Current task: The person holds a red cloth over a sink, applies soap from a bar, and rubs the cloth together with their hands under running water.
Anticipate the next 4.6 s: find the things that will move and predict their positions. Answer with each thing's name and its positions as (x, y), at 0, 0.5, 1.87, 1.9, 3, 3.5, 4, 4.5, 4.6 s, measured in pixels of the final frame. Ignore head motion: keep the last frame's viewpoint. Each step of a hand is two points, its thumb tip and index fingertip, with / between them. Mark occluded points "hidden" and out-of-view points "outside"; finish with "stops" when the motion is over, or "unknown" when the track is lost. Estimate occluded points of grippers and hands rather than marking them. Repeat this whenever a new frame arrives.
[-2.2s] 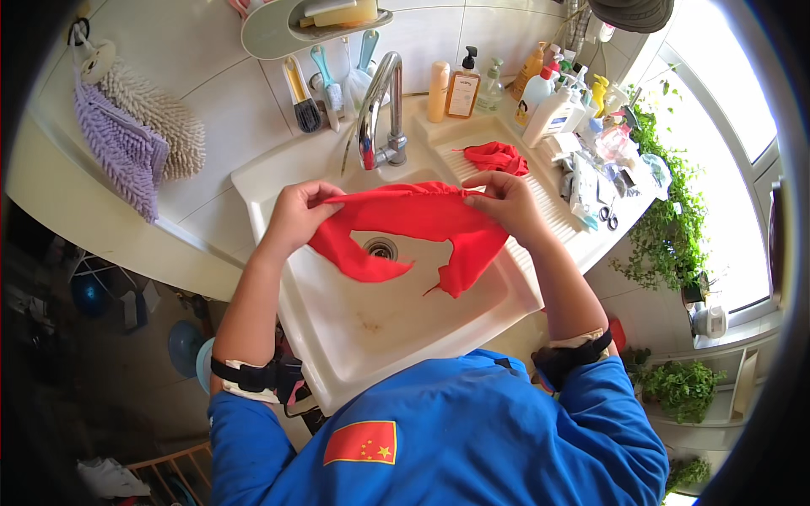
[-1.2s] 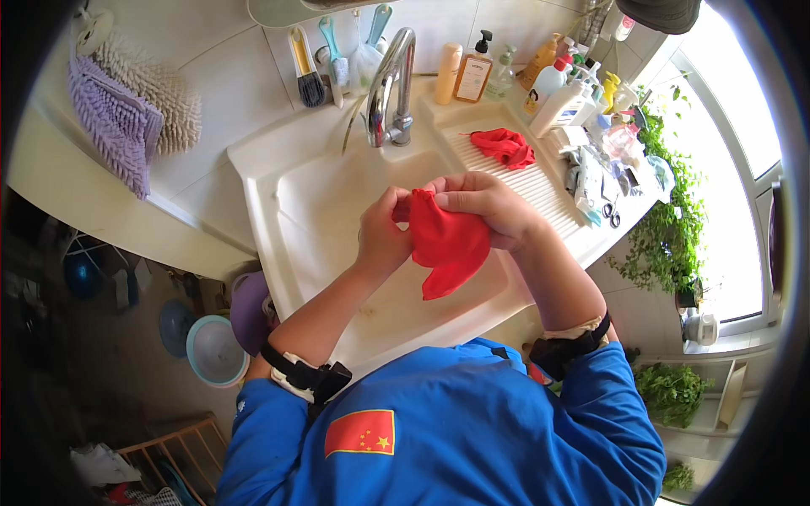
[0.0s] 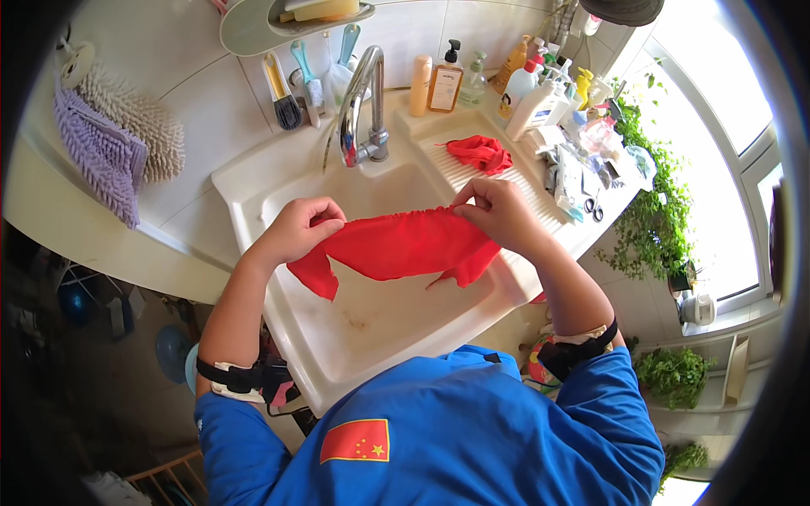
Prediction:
red cloth: (402, 244) (406, 227) (403, 247) (403, 248) (408, 249) (402, 256) (400, 251) (403, 241) (401, 243)
left hand: (339, 224)/(337, 225) (297, 219)/(304, 219) (371, 245)/(365, 244) (368, 246)/(362, 245) (390, 224)/(388, 226) (397, 211)/(397, 208) (389, 210)/(391, 211) (395, 205)/(393, 208) (396, 205)/(394, 208)
right hand: (463, 212)/(462, 207) (473, 202)/(470, 195) (435, 212)/(434, 206) (437, 208)/(437, 202) (426, 205)/(430, 200) (415, 215)/(417, 205) (420, 205)/(425, 197) (417, 199)/(416, 201) (419, 202)/(417, 203)

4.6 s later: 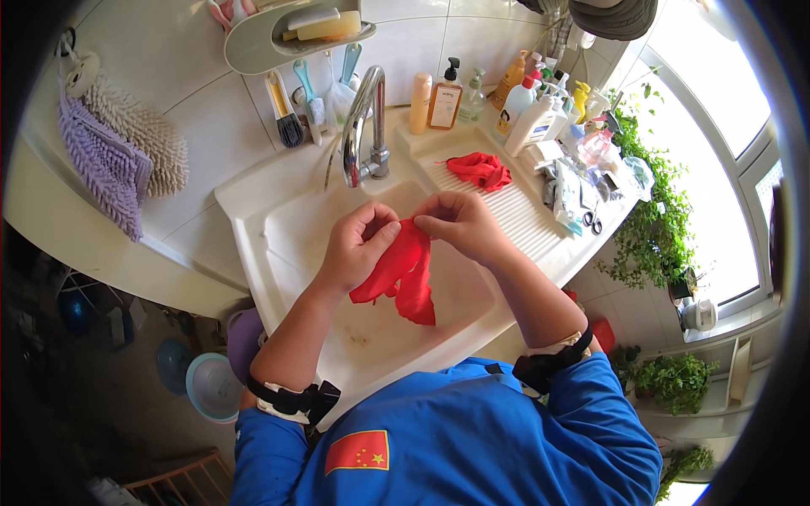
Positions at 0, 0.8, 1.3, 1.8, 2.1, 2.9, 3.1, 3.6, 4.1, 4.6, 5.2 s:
red cloth: (402, 262) (401, 252) (395, 268) (396, 255) (387, 281) (380, 290) (385, 286) (389, 283) (395, 279) (401, 262) (399, 250)
left hand: (398, 225)/(396, 227) (372, 261)/(374, 257) (390, 237)/(391, 238) (371, 251)/(372, 252) (382, 243)/(380, 244) (373, 260)/(369, 256) (373, 254)/(373, 248) (385, 249)/(386, 244) (382, 252)/(378, 246) (345, 253)/(347, 242) (372, 237)/(376, 244)
right hand: (420, 221)/(418, 222) (428, 199)/(433, 195) (415, 226)/(417, 220) (433, 206)/(436, 192) (400, 248)/(392, 225) (391, 254)/(392, 249) (397, 254)/(396, 247) (407, 248)/(407, 244) (415, 247)/(417, 241) (429, 221)/(432, 215) (448, 182)/(449, 178)

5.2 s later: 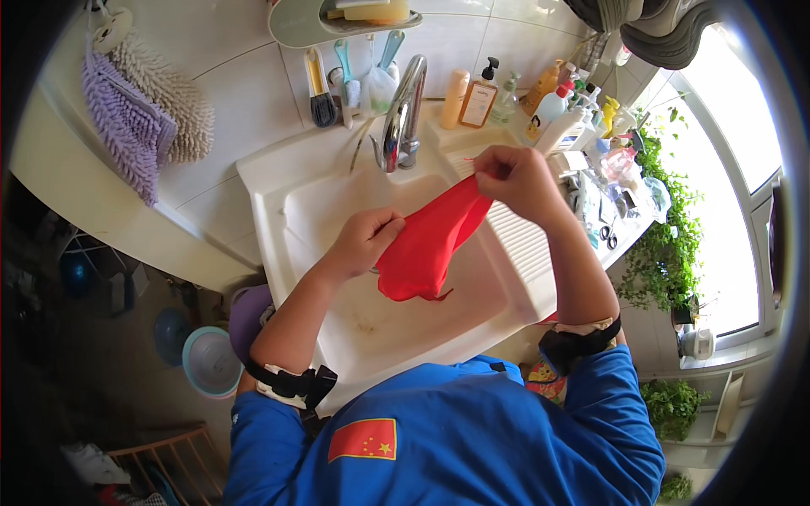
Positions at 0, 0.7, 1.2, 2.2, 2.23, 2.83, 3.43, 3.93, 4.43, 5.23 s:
red cloth: (428, 240) (422, 257) (445, 223) (437, 210) (440, 212) (423, 209) (453, 211) (536, 203) (563, 232) (572, 177)
red cloth: (505, 171) (505, 171) (505, 171) (505, 171) (505, 171) (505, 171) (505, 171) (505, 171) (505, 171) (456, 161)
left hand: (401, 224)/(404, 232) (412, 221)/(421, 214) (361, 240)/(369, 247) (421, 159)/(427, 154) (419, 159)/(427, 155) (326, 141)/(350, 141) (338, 118)/(397, 116) (415, 87)/(461, 85) (518, 162)/(513, 166) (469, 153)/(470, 142)
right hand: (484, 178)/(485, 175) (437, 213)/(438, 204) (521, 136)/(523, 131) (467, 260)/(468, 244) (478, 247)/(476, 235) (458, 177)/(446, 183) (481, 160)/(443, 160) (520, 244)/(491, 164) (513, 284)/(500, 274) (538, 162)/(537, 150)

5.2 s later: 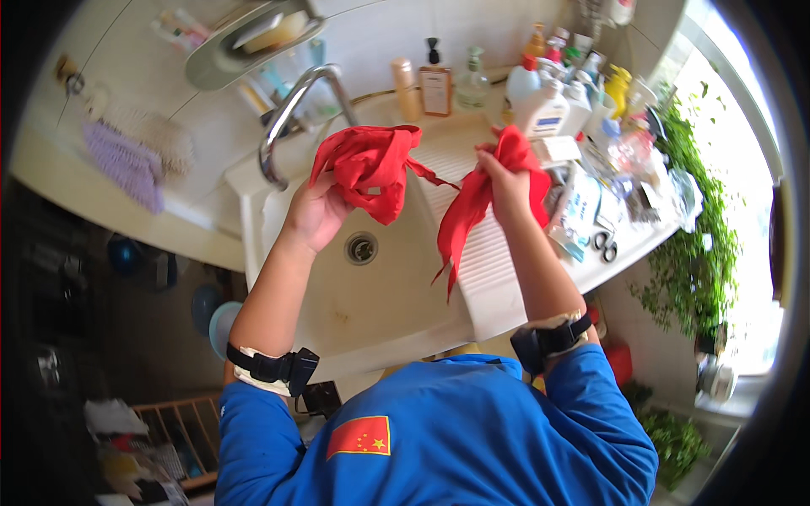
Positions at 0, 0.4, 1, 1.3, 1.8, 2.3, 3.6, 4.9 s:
red cloth: (496, 177) (485, 192) stops
red cloth: (368, 167) (355, 213) (386, 204) (329, 256) (344, 260) (377, 229) (363, 244) (373, 233)
left hand: (344, 166)/(359, 150) (325, 208)/(339, 189) (288, 196)/(300, 204) (212, 214)/(233, 208) (326, 238)/(338, 220) (358, 320)/(364, 299) (320, 226)/(342, 211) (339, 271)/(354, 247)
right hand: (481, 156)/(489, 140) (492, 198)/(514, 176) (430, 200)/(425, 190) (467, 199)/(463, 197) (360, 210)/(337, 230) (386, 153)/(371, 165) (373, 233)/(382, 244) (366, 201)/(366, 175)

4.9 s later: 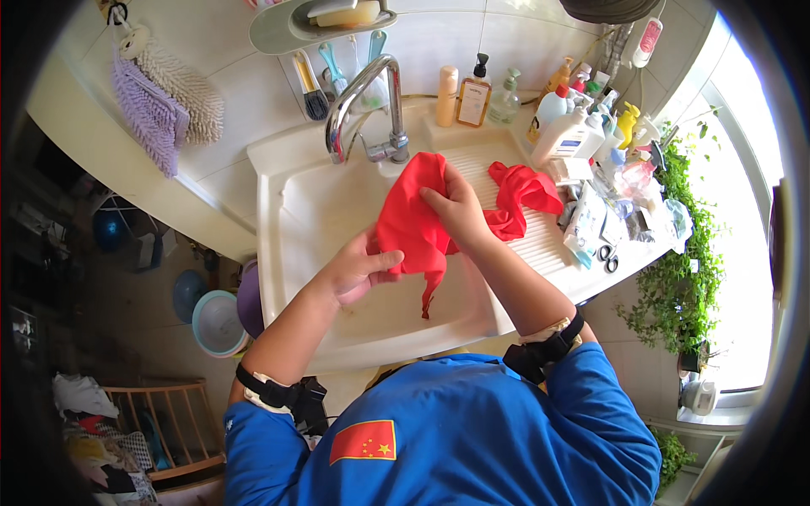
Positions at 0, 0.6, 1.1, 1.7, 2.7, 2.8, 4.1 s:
red cloth: (414, 221) (361, 209) (350, 217) (371, 211) (353, 192) (353, 192) (349, 216)
left hand: (395, 247)/(404, 229) (288, 181)/(290, 172) (296, 187)/(280, 187) (290, 215)/(306, 204) (280, 137)/(283, 120) (294, 140)/(288, 117) (359, 177)/(368, 166)
right hand: (423, 186)/(422, 163) (430, 155)/(419, 157) (415, 205)/(414, 155) (428, 171)/(428, 163) (395, 174)/(379, 172) (390, 176)/(374, 173) (398, 249)/(401, 217)

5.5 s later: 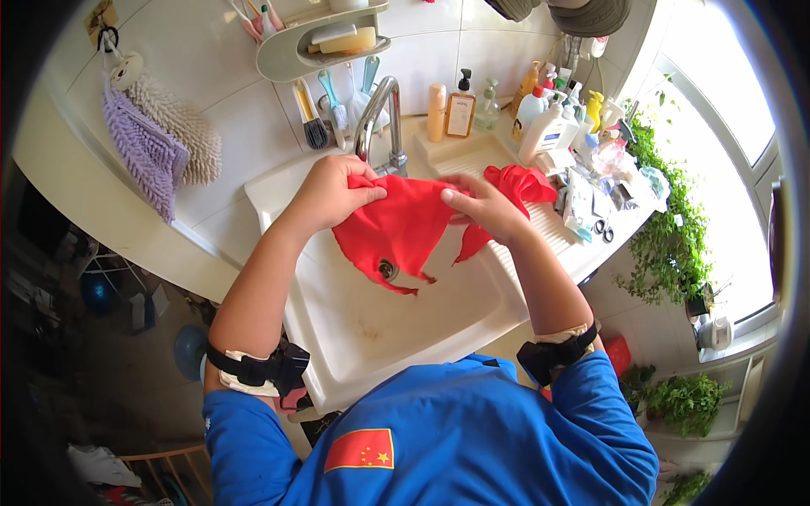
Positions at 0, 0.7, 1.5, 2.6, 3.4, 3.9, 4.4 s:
red cloth: (516, 188) (516, 188) (516, 188) (522, 173) (446, 247) (405, 295) (418, 292)
red cloth: (396, 224) (407, 210) (442, 193) (532, 233) (461, 176) (442, 204) (436, 227)
left hand: (380, 193)/(373, 188) (364, 195)/(361, 188) (428, 135)/(450, 142) (511, 174)/(515, 166) (461, 200)/(447, 177) (432, 227)/(432, 244) (441, 237)/(451, 255)
right hand: (444, 186)/(439, 182) (462, 156)/(464, 141) (429, 294)/(405, 270) (549, 199)/(515, 198) (480, 150)/(441, 158) (456, 175)/(472, 214) (459, 196)/(411, 213)

